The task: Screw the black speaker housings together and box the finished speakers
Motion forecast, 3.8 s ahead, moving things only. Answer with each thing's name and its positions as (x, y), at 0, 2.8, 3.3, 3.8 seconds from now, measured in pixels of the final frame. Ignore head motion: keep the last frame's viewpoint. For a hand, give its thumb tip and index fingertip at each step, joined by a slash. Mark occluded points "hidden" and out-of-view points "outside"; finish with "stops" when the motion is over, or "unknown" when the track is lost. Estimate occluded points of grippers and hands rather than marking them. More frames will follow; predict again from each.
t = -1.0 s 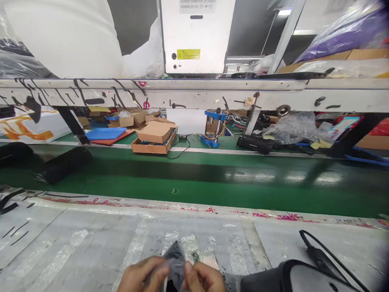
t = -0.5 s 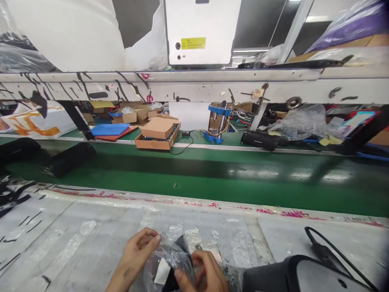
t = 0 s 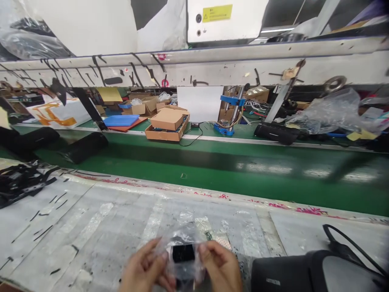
left hand: (170, 248)/(170, 240) (174, 215)/(167, 230) (180, 252)/(186, 246) (167, 268)/(187, 240)
right hand: (200, 242)/(195, 255) (189, 226)/(190, 242) (193, 226)/(192, 232) outside/(197, 249)

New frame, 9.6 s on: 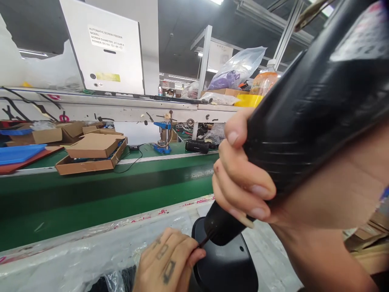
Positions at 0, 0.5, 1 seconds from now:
black electric screwdriver: (298, 126) (247, 131) (233, 141)

